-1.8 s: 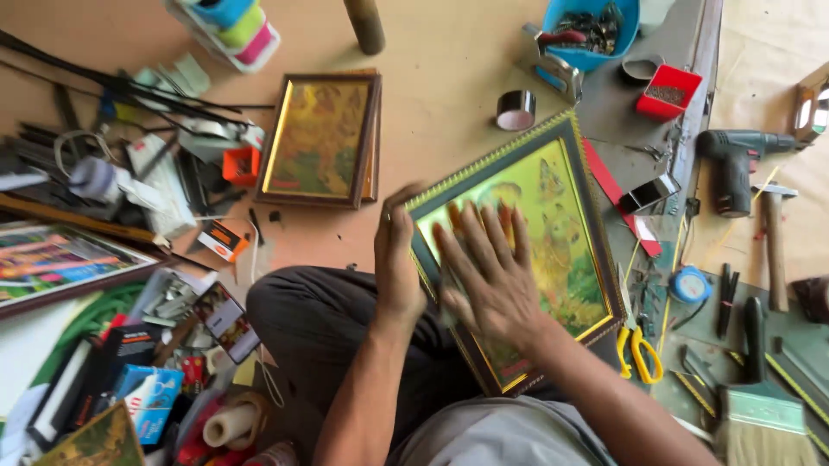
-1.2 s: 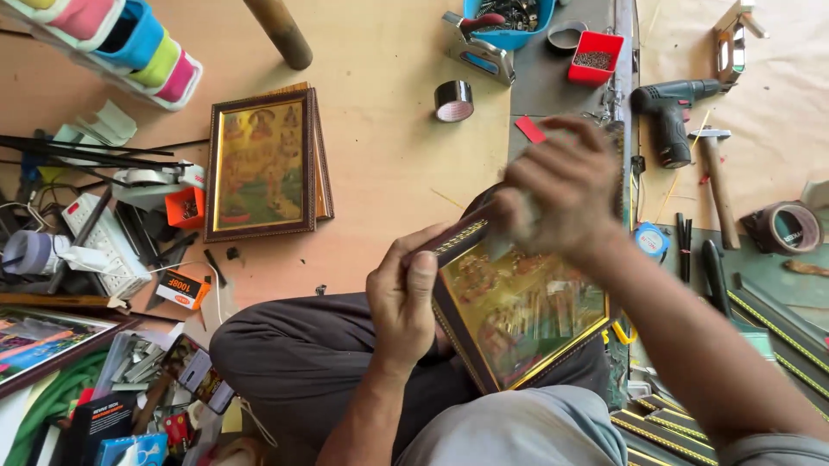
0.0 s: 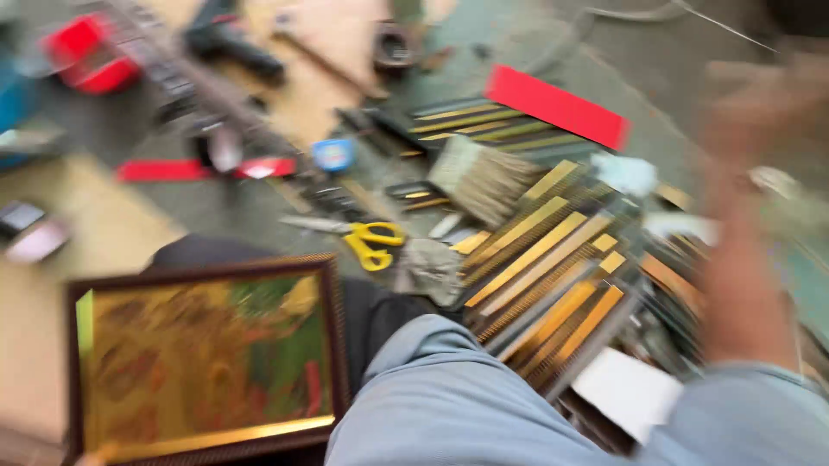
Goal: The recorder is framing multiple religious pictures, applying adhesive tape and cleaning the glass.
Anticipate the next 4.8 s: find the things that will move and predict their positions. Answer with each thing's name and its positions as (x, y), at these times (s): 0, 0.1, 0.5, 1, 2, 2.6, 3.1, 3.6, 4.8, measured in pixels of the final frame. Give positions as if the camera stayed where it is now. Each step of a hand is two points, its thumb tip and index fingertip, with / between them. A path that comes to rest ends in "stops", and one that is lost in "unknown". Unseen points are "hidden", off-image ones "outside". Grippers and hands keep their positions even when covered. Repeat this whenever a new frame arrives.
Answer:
gold-trimmed framed religious picture: (218, 346) (223, 336) (43, 409) (8, 456) (96, 385) (140, 383) (139, 381) (207, 327) (235, 302)
clear spray bottle with white and blue trigger: hidden hidden hidden hidden outside (379, 405) outside (423, 436) (472, 300)
right hand: (487, 188)/(484, 162) (439, 169)/(429, 148) (344, 182)/(325, 171) (427, 207)/(407, 200) (372, 379)/(360, 356) (360, 295)/(368, 298) (310, 316)/(316, 303) (421, 349)/(419, 329) (491, 200)/(488, 204)

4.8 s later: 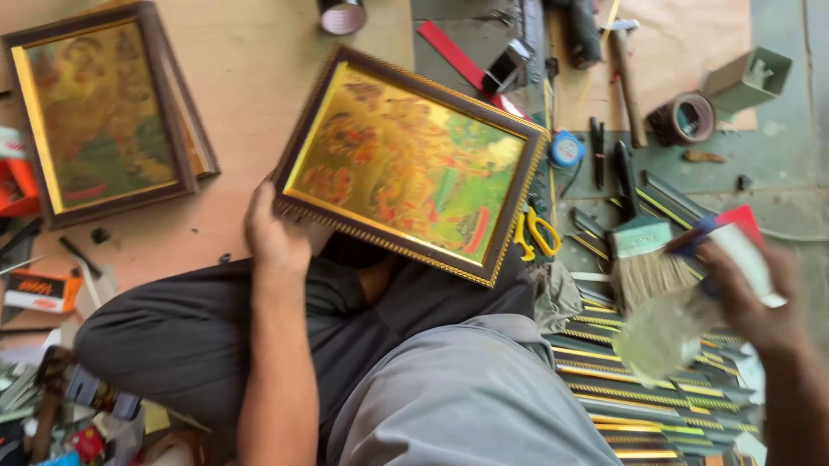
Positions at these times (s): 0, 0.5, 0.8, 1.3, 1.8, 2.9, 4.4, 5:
gold-trimmed framed religious picture: (408, 166) (407, 192) (392, 196) (361, 213) (351, 207) (315, 194) (350, 202) (372, 223)
grey cleaning cloth: (554, 295) (554, 295) (554, 295) (595, 277) (587, 232) (532, 239) (500, 176) (477, 159)
clear spray bottle with white and blue trigger: (680, 317) (822, 150) (741, 177) stops
left hand: (261, 185)/(277, 166) (278, 211)/(308, 203) (272, 214)/(296, 202) (230, 251)/(257, 223) (197, 250)/(241, 215) (175, 243)/(210, 194) (268, 257)/(254, 202) (239, 252)/(267, 224)
right hand: (713, 258)/(694, 259) outside (749, 184)/(738, 176) (617, 273)/(612, 269) (648, 196)/(644, 186) (516, 248)/(496, 227) (484, 160)/(490, 133) (469, 185)/(462, 154)

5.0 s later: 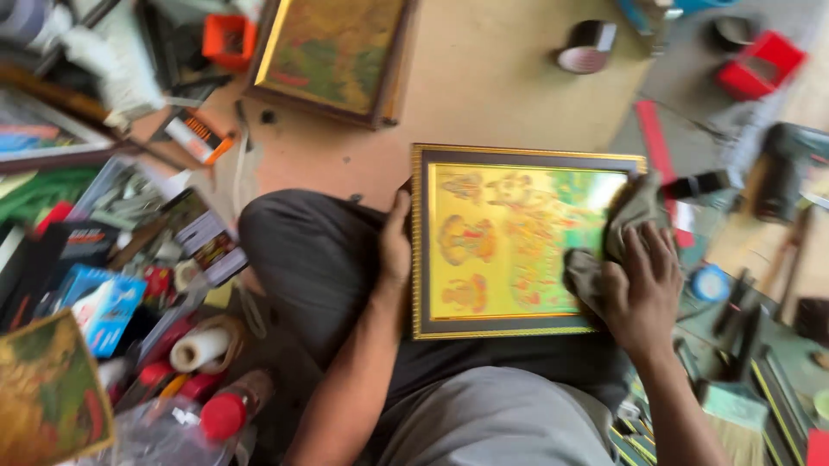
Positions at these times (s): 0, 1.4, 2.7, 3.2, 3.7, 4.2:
gold-trimmed framed religious picture: (525, 242) (526, 243) (508, 249) (491, 235) (508, 228) (488, 221)
grey cleaning cloth: (619, 239) (461, 239) (601, 228) (438, 297) (742, 349) (584, 282)
left hand: (396, 194)/(429, 186) (407, 205)/(431, 187) (393, 215)/(413, 179) (366, 210)/(389, 200) (366, 199)/(397, 160) (378, 232)/(388, 180)
right hand: (632, 264)/(644, 234) (440, 284)/(450, 227) (567, 267)/(585, 220) (471, 364)/(460, 316) (741, 336)/(716, 325) (570, 284)/(590, 242)

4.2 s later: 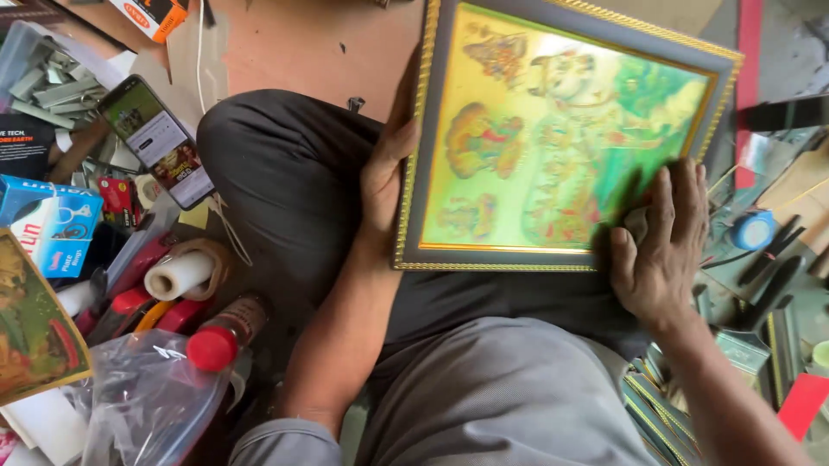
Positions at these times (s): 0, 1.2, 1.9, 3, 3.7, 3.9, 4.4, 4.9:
gold-trimmed framed religious picture: (560, 135) (563, 142) (553, 157) (631, 141) (604, 150) (629, 148) (634, 0) outside
grey cleaning cloth: (637, 227) (548, 214) (436, 38) (658, 198) (656, 288) hidden hidden hidden
left hand: (412, 132)/(429, 64) (413, 117)/(444, 81) (421, 154)/(437, 84) (466, 141)/(470, 39) (462, 113)/(465, 49) (468, 86)/(483, 8) outside outside
right hand: (619, 227)/(656, 180) (507, 247)/(531, 186) outside (681, 173)/(726, 139) (674, 274)/(683, 261) (672, 244)/(665, 225) (688, 114)/(669, 105) outside

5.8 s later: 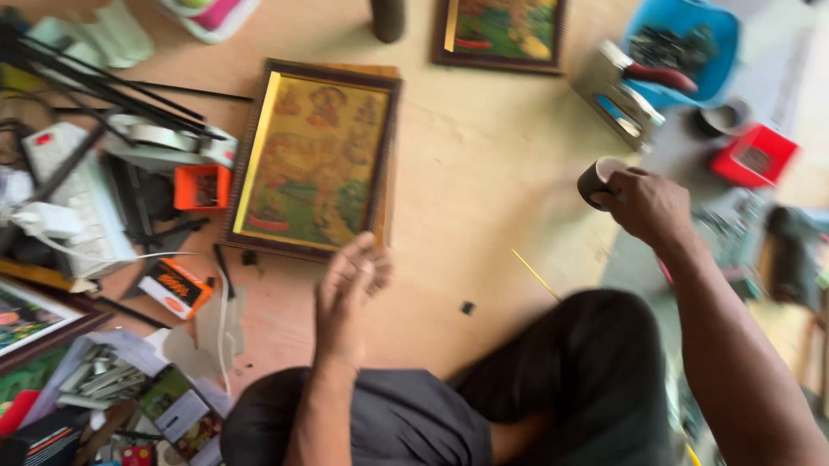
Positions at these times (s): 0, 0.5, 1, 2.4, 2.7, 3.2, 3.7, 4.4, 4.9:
gold-trimmed framed religious picture: (315, 159) (315, 159) (333, 152) (539, 407) (568, 413) (568, 409) (554, 424) (542, 429) (543, 437)
grey cleaning cloth: hidden hidden hidden outside (672, 424) outside outside (427, 382) (571, 304)
roll of dark adhesive tape: (602, 183) (793, 218) hidden (826, 417) stops
left hand: (368, 263)/(371, 239) (317, 279)/(309, 260) (265, 213)/(250, 217) (372, 370)/(402, 349) (401, 403)/(427, 351) (399, 389)/(409, 342) (393, 410)/(414, 357) (346, 420)/(415, 359) (428, 453)/(400, 361)
right hand: (594, 197)/(614, 188) (771, 227)/(779, 229) (800, 446)/outside (730, 413)/(741, 390) (656, 451)/(655, 399) outside outside (352, 433)/(357, 335) (531, 256)/(546, 256)

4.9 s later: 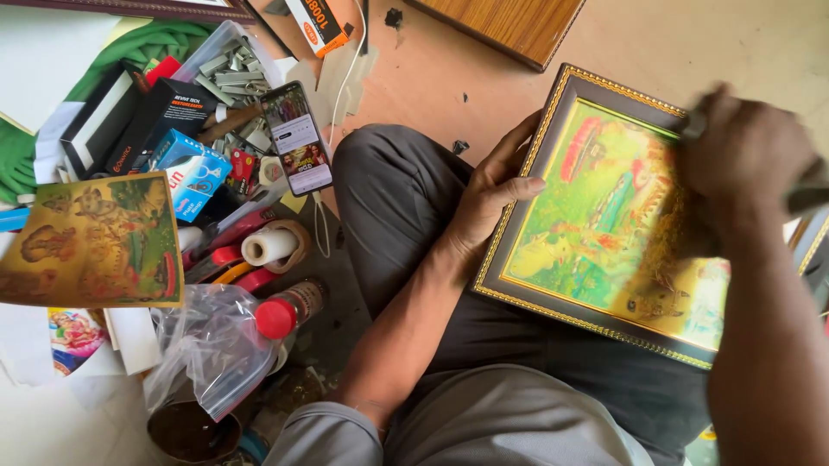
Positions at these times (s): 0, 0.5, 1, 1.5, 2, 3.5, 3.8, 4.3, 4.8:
gold-trimmed framed religious picture: (654, 220) (680, 227) (663, 236) (636, 246) (636, 242) (753, 291) (680, 254) (732, 302) (753, 282)
grey cleaning cloth: (712, 181) (784, 231) (743, 350) (708, 292) (574, 207) outside (752, 329) outside outside
left hand: (540, 187)/(546, 115) (563, 191)/(568, 110) (542, 171)/(557, 119) (523, 148)/(540, 124) (520, 135)/(542, 113) (611, 183)/(611, 152) (547, 169)/(543, 144) (614, 222)/(594, 181) (789, 292)/(782, 228)
right hand: (706, 111)/(719, 123) outside (810, 328)/(793, 324) (717, 306)/(756, 274) (517, 236)/(555, 175) outside outside outside outside

